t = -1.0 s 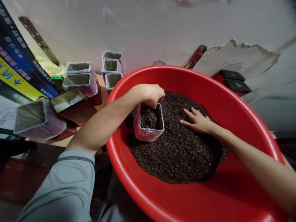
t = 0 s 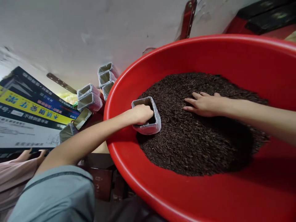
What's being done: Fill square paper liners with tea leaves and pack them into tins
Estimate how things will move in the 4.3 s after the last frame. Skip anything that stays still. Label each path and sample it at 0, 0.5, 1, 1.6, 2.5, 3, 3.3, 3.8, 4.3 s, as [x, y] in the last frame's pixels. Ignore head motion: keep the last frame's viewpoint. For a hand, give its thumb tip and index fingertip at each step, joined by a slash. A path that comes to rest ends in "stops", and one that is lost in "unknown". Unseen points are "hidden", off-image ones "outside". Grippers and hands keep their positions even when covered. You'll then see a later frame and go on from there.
left hand: [146, 121]/[146, 121] [140, 119]/[145, 124] [141, 115]/[145, 115] [141, 119]/[143, 119] [141, 123]/[144, 122] [142, 124]/[147, 121] [143, 124]/[149, 120] [142, 123]/[147, 126] [138, 93]/[141, 92]
right hand: [180, 108]/[182, 102] [179, 109]/[180, 103] [178, 111]/[179, 104] [179, 112]/[180, 104] [180, 110]/[180, 103] [188, 105]/[189, 92] [186, 111]/[186, 98] [194, 98]/[204, 99] [196, 106]/[204, 101]

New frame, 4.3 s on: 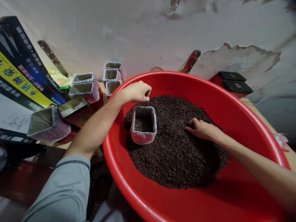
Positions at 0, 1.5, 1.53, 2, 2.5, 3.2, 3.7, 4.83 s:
handful of dark tea leaves: hidden hidden hidden hidden hidden hidden [173, 129] [145, 111]
left hand: [146, 99]/[147, 99] [138, 95]/[141, 97] [138, 95]/[141, 97] [141, 94]/[143, 96] [141, 122]/[143, 125] [142, 119]/[143, 123] [142, 118]/[146, 122] [142, 93]/[147, 95]
right hand: [185, 126]/[189, 124] [138, 104]/[145, 101] [138, 104]/[145, 101] [146, 110]/[149, 104] [180, 124]/[184, 116] [170, 139]/[171, 125] [173, 135]/[168, 124] [136, 114]/[140, 110]

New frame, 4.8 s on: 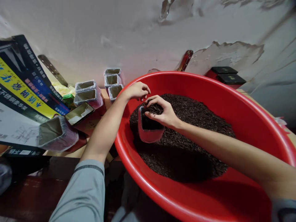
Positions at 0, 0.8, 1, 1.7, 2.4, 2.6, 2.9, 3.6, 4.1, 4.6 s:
left hand: [146, 94]/[150, 95] [152, 116]/[152, 116] [155, 120]/[152, 117] [149, 118]/[151, 120] [148, 119]/[154, 122] [153, 123]/[155, 123] [153, 135]/[150, 127] [154, 132]/[151, 129] [164, 124]/[155, 126] [156, 112]/[159, 114]

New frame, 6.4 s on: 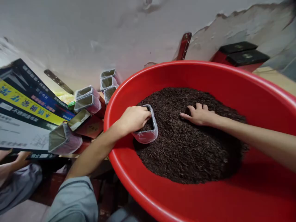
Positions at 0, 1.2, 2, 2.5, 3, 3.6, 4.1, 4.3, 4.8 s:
handful of dark tea leaves: hidden hidden [179, 115] [141, 102] [139, 115] hidden hidden hidden hidden
left hand: [147, 118]/[148, 119] [148, 123]/[144, 123] [144, 114]/[147, 115] [134, 103]/[137, 106] [130, 100]/[133, 104] [168, 131]/[159, 104] [148, 135]/[150, 117] [148, 136]/[151, 116] [146, 135]/[148, 119]

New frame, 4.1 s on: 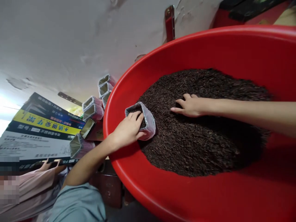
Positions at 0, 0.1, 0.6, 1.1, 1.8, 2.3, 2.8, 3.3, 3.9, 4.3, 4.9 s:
handful of dark tea leaves: hidden hidden hidden hidden hidden [172, 121] [130, 110] [129, 119] hidden hidden hidden
left hand: [145, 132]/[144, 114] [145, 133]/[145, 113] [143, 133]/[143, 116] [144, 133]/[143, 115] [146, 132]/[148, 115] [132, 102]/[136, 105] [119, 98]/[121, 85] [119, 99]/[123, 92] [148, 95]/[146, 104] [138, 89]/[142, 90] [148, 134]/[142, 112]
right hand: [169, 108]/[174, 102] [169, 105]/[174, 100] [165, 119]/[170, 112] [167, 127]/[167, 115] [171, 134]/[168, 119] [172, 125]/[168, 121] [128, 115]/[125, 112] [125, 121]/[124, 120] [174, 105]/[174, 98] unknown

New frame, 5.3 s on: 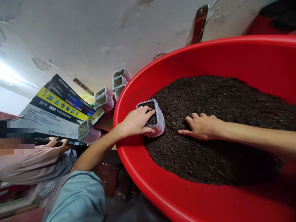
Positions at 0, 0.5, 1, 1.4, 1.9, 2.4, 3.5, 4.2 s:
handful of dark tea leaves: hidden [188, 117] [149, 102] [142, 109] hidden hidden hidden hidden
left hand: [153, 128]/[154, 111] [147, 95]/[148, 98] [138, 91]/[141, 93] [139, 90]/[141, 92] [154, 100]/[152, 92] [148, 90]/[143, 86] [146, 90]/[145, 93] [140, 88]/[143, 92]
right hand: [177, 129]/[187, 124] [180, 119]/[191, 123] [138, 104]/[148, 107] [133, 111]/[139, 112] [184, 106]/[186, 106] unknown

